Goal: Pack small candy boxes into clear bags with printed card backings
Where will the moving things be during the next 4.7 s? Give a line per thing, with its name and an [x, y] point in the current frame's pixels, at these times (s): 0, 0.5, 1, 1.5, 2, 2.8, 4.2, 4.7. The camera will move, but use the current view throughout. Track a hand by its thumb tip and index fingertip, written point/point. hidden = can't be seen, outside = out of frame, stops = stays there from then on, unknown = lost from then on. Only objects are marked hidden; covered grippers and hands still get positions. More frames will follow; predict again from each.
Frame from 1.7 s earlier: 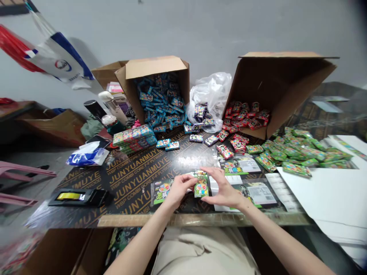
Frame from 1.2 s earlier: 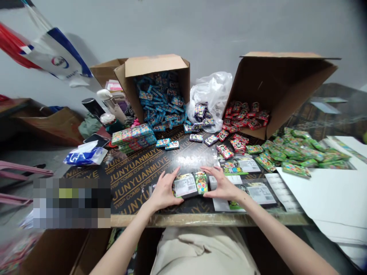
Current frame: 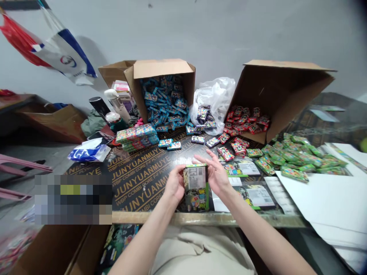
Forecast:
clear bag with printed card: [196, 188] [204, 190] [206, 193] [204, 193] [202, 200] [195, 191] [188, 201] [186, 203]
left hand: [186, 165]/[187, 166] [198, 170]/[195, 166] [199, 173]/[198, 175] [195, 172]/[204, 172] [202, 177]/[199, 178] [185, 172]/[184, 168] [185, 175]/[183, 177] [176, 186]/[189, 184]
right hand: [205, 160]/[206, 151] [208, 165]/[205, 165] [217, 168]/[217, 168] [221, 177]/[219, 178] [216, 162]/[217, 163] [211, 166]/[211, 163] [199, 175]/[201, 162] [206, 178]/[204, 173]

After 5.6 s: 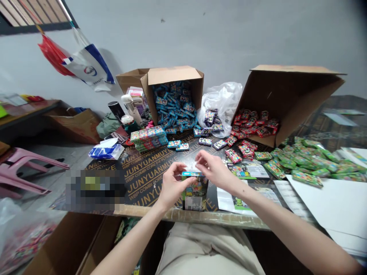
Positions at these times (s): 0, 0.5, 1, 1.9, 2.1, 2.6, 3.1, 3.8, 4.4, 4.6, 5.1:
clear bag with printed card: [194, 191] [155, 165] [152, 154] stops
clear bag with printed card: [248, 170] [248, 170] [248, 170] [205, 167] [210, 172] [213, 191] [200, 206] [205, 181] [204, 186] [204, 188] [205, 189]
left hand: [195, 180]/[191, 174] [167, 168]/[167, 162] [169, 164]/[164, 153] [210, 172]/[205, 160] unknown

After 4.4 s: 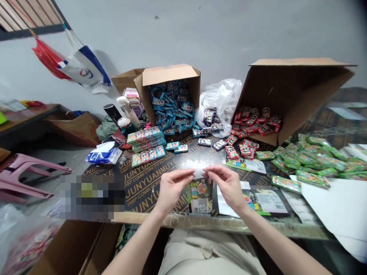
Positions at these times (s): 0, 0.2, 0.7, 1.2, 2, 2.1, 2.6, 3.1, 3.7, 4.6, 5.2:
clear bag with printed card: [200, 195] [201, 197] [201, 199] [201, 198] [171, 190] [172, 189] [172, 189] [174, 188] [178, 182] [172, 184] [174, 187]
blue candy box: [181, 149] [181, 149] [181, 149] [181, 149] [179, 152] [178, 166] [200, 182] [203, 192] [200, 180] hidden hidden
purple candy box: [204, 142] [204, 142] [204, 142] [204, 142] [204, 142] [204, 142] [204, 142] [204, 142] [204, 142] [194, 176] [203, 183]
left hand: [193, 180]/[194, 172] [196, 192]/[197, 186] [195, 182]/[194, 183] [195, 191]/[198, 188] [156, 182]/[154, 177] [168, 179]/[165, 170] [196, 182]/[197, 180] [187, 200]/[188, 172] [189, 195]/[186, 166] [192, 166]/[193, 171] [186, 197]/[185, 168]
right hand: [211, 174]/[207, 170] [212, 188]/[206, 181] [206, 183]/[203, 182] [216, 193]/[208, 184] [183, 155]/[181, 152] [182, 159]/[183, 162] [202, 192]/[198, 169] [208, 203]/[200, 178] [202, 193]/[203, 169] [197, 184]/[198, 159] [206, 192]/[202, 169]

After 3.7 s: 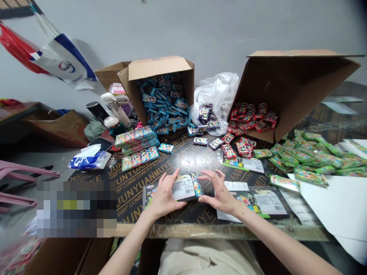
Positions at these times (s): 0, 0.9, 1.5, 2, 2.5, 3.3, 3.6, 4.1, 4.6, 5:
purple candy box: [200, 141] [190, 178] [199, 185] hidden hidden hidden hidden hidden hidden hidden
red candy box: [229, 152] [229, 152] [229, 152] [229, 152] [209, 159] [208, 192] [207, 206] [206, 194] [209, 190] [205, 190]
left hand: [185, 202]/[181, 170] [188, 171]/[188, 176] [181, 204]/[179, 173] [186, 197]/[180, 167] [192, 182]/[190, 173] [199, 187]/[197, 189] [196, 198]/[194, 200] [201, 199]/[201, 201] [194, 197]/[188, 177] [188, 207]/[185, 173]
right hand: [198, 202]/[199, 174] [193, 192]/[194, 163] [203, 198]/[198, 173] [202, 191]/[201, 166] [210, 166]/[212, 155] [201, 184]/[201, 163] [213, 218]/[204, 183] [205, 203]/[208, 194] [211, 202]/[205, 181] [207, 205]/[203, 173]

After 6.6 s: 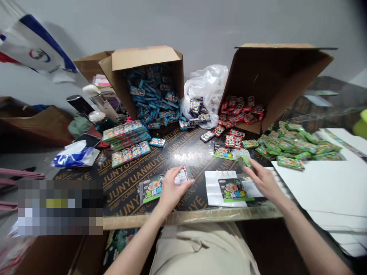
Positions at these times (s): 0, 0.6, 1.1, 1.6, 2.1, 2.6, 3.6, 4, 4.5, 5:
clear bag with printed card: [165, 186] [163, 186] [164, 185] [181, 181] [187, 190] [189, 195] [193, 193] [191, 196] [191, 198] [167, 190]
green candy box: [245, 160] [197, 175] [189, 180] hidden hidden hidden hidden hidden hidden hidden
left hand: [193, 183]/[187, 169] [184, 188]/[180, 174] [175, 197]/[173, 170] [175, 170]/[173, 165] [179, 167]/[179, 165] [187, 169]/[183, 168] [185, 173]/[195, 171] [186, 174]/[191, 175] [191, 174]/[186, 180] [156, 177]/[152, 173]
right hand: [244, 172]/[240, 163] [200, 186]/[195, 167] [193, 191]/[187, 170] [191, 152]/[197, 143] [195, 160]/[196, 151] [195, 166]/[194, 165] [218, 173]/[218, 175] [210, 161]/[212, 163] [186, 169]/[192, 171] [222, 166]/[224, 167]

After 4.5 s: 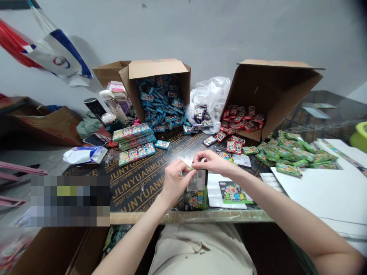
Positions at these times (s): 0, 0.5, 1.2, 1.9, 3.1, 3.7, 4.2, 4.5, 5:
clear bag with printed card: [196, 189] [173, 186] [169, 181] [186, 191] [192, 192] [188, 182] [132, 152] [135, 150] [135, 150]
clear bag with printed card: [236, 159] [236, 159] [236, 159] [236, 159] [236, 159] [236, 159] [225, 154] [226, 147] [185, 199]
left hand: [195, 171]/[191, 176] [161, 174]/[158, 171] [175, 168]/[178, 159] [185, 170]/[182, 172] [194, 179]/[193, 180] [182, 176]/[182, 171] [143, 157]/[147, 150] [168, 163]/[159, 147] [188, 191]/[196, 182]
right hand: [191, 166]/[196, 168] [223, 168]/[225, 169] [226, 171]/[226, 172] [193, 165]/[197, 156] [190, 173]/[196, 174] [208, 156]/[207, 151] [232, 160]/[221, 155] [227, 155]/[219, 147] [192, 177]/[195, 159]

